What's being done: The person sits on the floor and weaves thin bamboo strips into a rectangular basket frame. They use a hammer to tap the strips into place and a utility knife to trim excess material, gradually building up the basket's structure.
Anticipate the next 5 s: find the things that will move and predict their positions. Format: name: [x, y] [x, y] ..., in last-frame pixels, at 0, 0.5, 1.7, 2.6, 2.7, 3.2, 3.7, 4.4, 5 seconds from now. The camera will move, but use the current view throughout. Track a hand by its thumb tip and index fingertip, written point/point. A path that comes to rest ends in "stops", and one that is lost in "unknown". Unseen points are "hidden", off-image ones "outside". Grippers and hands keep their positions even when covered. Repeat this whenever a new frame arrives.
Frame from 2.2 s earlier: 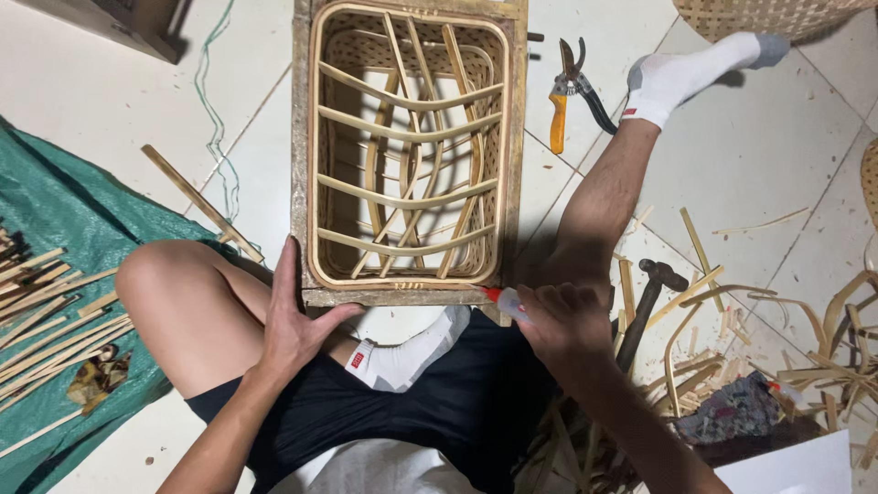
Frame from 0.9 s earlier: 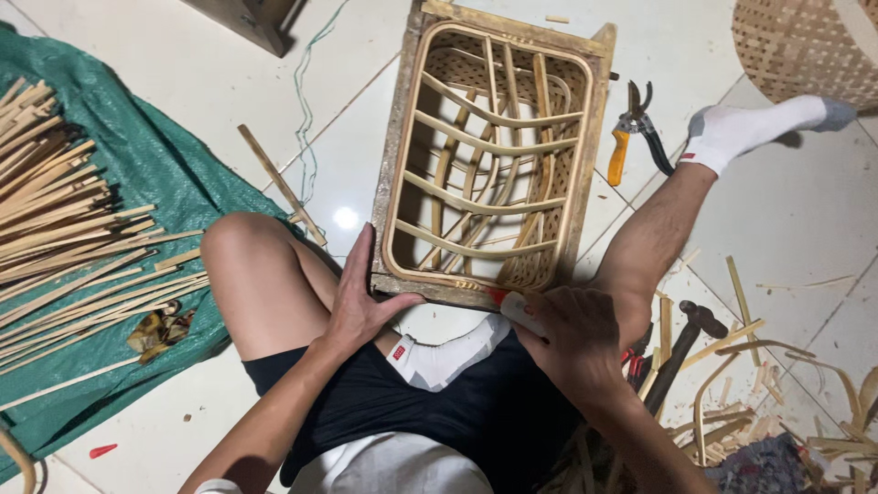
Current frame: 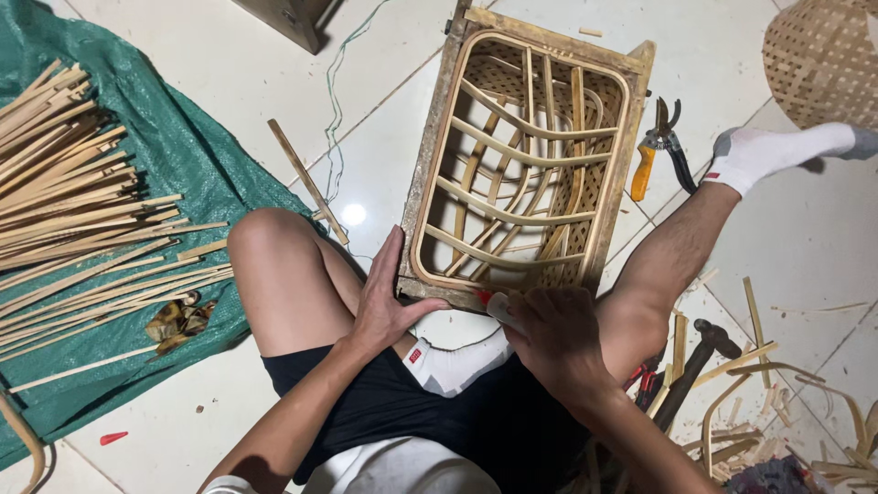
small glue bottle with red nozzle: [499, 306] [481, 305] [435, 223] [435, 209] [441, 192] [450, 168] [452, 145] [465, 110] [488, 35]
left hand: [446, 311]/[396, 229] [447, 312]/[396, 230] [435, 289]/[382, 228] [436, 288]/[383, 227] [437, 288]/[384, 228] [438, 289]/[385, 227] [439, 287]/[385, 228] [443, 283]/[390, 223] [445, 280]/[393, 222]
right hand: [510, 327]/[511, 298] [490, 327]/[491, 303] [453, 217]/[431, 197] [451, 199]/[433, 181] [459, 191]/[443, 168] [483, 148]/[446, 134] [479, 131]/[463, 125] [490, 95]/[476, 85] [515, 10]/[488, 12]

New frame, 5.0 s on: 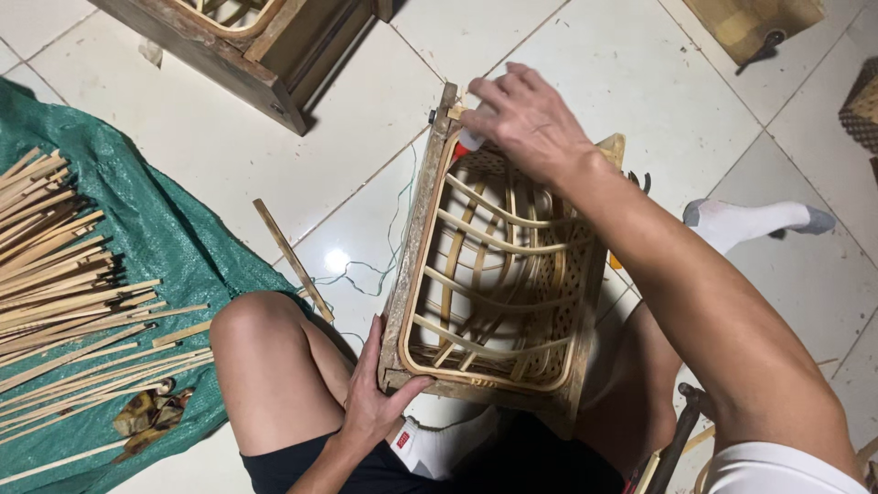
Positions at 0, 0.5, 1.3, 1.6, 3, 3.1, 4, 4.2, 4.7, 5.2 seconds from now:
small glue bottle with red nozzle: [471, 140] [468, 130] [492, 113] [528, 108] [581, 142] [580, 144] [609, 153] [634, 160] [638, 163] [676, 170]
left hand: [430, 380]/[374, 316] [434, 378]/[378, 316] [432, 375]/[379, 315] [434, 377]/[380, 317] [440, 375]/[387, 312] [439, 374]/[388, 312] [431, 374]/[380, 310] [430, 376]/[380, 311] [427, 373]/[380, 310] [438, 374]/[388, 304]
right hand: [496, 120]/[470, 119] [493, 112]/[469, 101] [523, 98]/[499, 85] [560, 110]/[545, 93] [598, 164]/[603, 131] [596, 163]/[600, 132] [630, 163]/[631, 143] [648, 181]/[654, 149] [656, 176]/[660, 157] [687, 189]/[699, 158]

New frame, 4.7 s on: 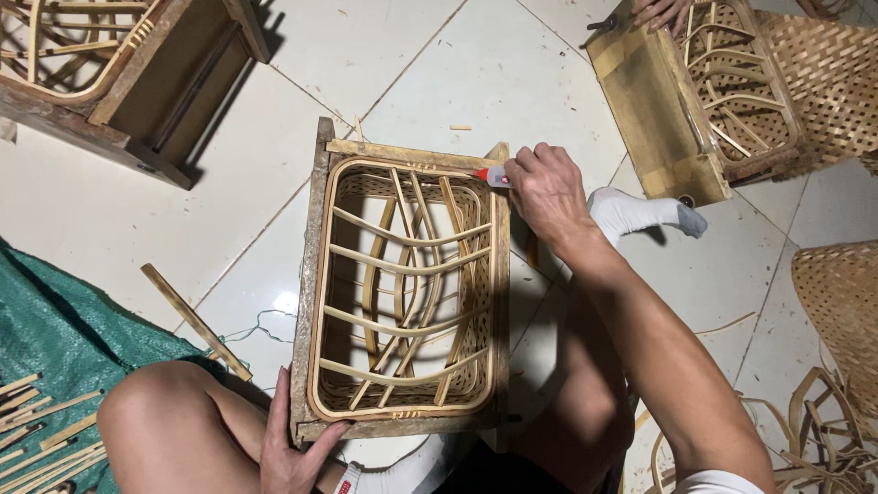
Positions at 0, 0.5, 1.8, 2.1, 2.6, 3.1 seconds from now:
small glue bottle with red nozzle: [498, 176] [531, 177] [541, 210] [521, 257] [513, 255] [522, 325]
left hand: [343, 424]/[281, 371] [347, 425]/[273, 367] [350, 398]/[323, 363] [347, 391]/[314, 352] stops
right hand: [516, 185]/[514, 167] [544, 192]/[545, 163] [534, 233]/[539, 237] [530, 251]/[514, 266] [525, 252]/[509, 262] [531, 316]/[512, 328]

